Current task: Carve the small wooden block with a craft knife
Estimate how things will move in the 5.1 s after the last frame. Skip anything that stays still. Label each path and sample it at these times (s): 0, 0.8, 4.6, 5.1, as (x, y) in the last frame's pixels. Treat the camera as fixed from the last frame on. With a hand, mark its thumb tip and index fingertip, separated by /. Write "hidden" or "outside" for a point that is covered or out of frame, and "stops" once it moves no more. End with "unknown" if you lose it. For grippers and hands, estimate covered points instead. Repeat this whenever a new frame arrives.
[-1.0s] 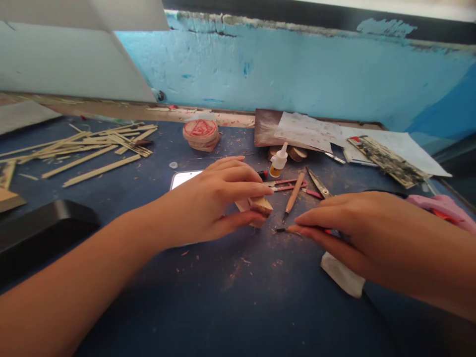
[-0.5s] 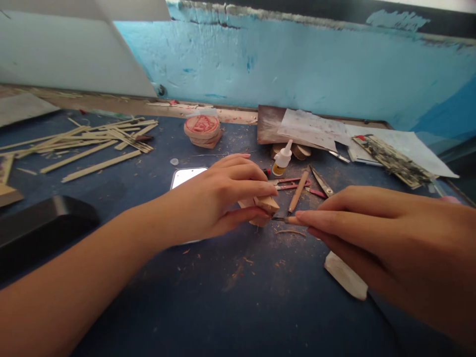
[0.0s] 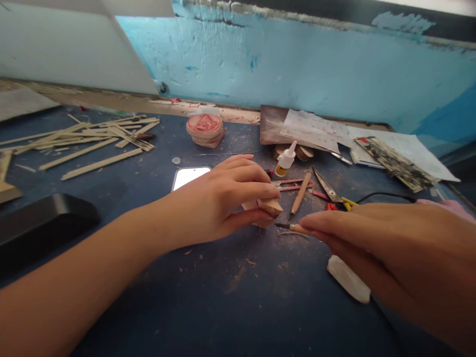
right hand: (343, 235)/(306, 240) (315, 225)/(303, 242) unknown

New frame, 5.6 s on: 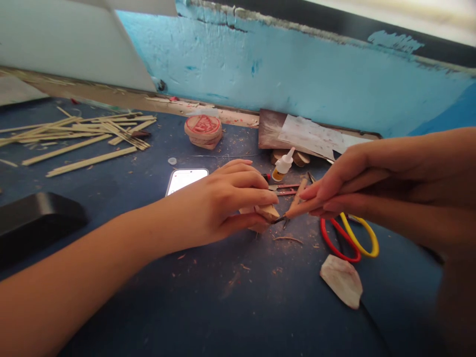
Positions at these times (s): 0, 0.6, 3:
wooden-handled craft knife: (327, 196) (323, 193) (315, 223)
right hand: (318, 210)/(319, 205) (322, 205)/(316, 202) (331, 231)/(303, 232)

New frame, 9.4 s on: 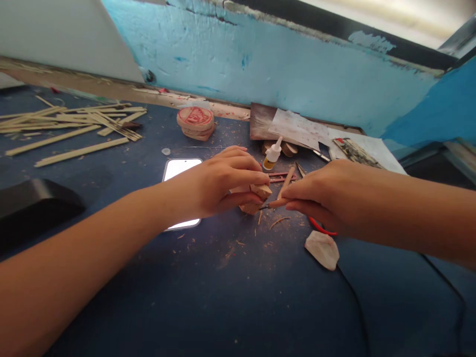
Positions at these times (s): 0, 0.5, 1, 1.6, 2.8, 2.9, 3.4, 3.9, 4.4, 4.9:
small wooden block: (255, 194) (255, 195) (257, 193) (250, 180) (239, 175) (239, 178) stops
wooden-handled craft knife: (295, 200) (291, 205) (319, 187) (285, 174) (273, 191) (273, 195) (288, 188) (301, 179) (280, 213) (279, 216)
left hand: (258, 200)/(270, 190) (259, 199)/(270, 191) (258, 198)/(275, 179) (253, 199)/(241, 144) (251, 148)/(238, 151) (252, 153)/(237, 149) (252, 171)/(241, 151) (254, 173)/(241, 153) stops
right hand: (287, 205)/(306, 218) (281, 206)/(302, 218) (317, 191)/(322, 203) (268, 181)/(266, 174) (258, 205)/(254, 176) (255, 212)/(248, 186) (274, 193)/(270, 183) (307, 176)/(304, 179) (274, 235)/(280, 224) (282, 228)/(280, 221)

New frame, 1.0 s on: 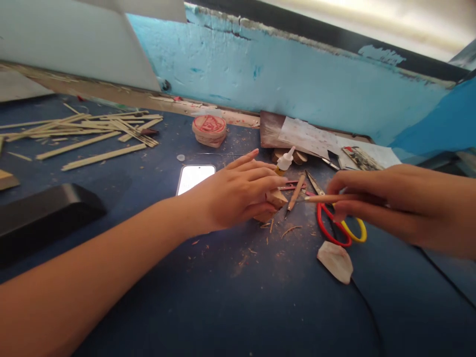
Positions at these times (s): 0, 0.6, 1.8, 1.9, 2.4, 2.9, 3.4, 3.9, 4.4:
small wooden block: (271, 202) (265, 188) (255, 184) (254, 187) stops
wooden-handled craft knife: (335, 198) (299, 184) (288, 200) (287, 204) (303, 198) (322, 192) (300, 225) (298, 227) (296, 228)
left hand: (273, 207)/(289, 188) (267, 207)/(255, 153) (269, 160)/(252, 159) (270, 164)/(251, 158) (269, 180)/(255, 159) (271, 183)/(255, 161) stops
right hand: (334, 203)/(338, 215) (283, 191)/(280, 183) (273, 214)/(268, 185) (270, 221)/(262, 194) (288, 203)/(284, 192) (328, 189)/(325, 193) (296, 247)/(301, 236) (299, 239)/(301, 233) (299, 247)/(297, 241)

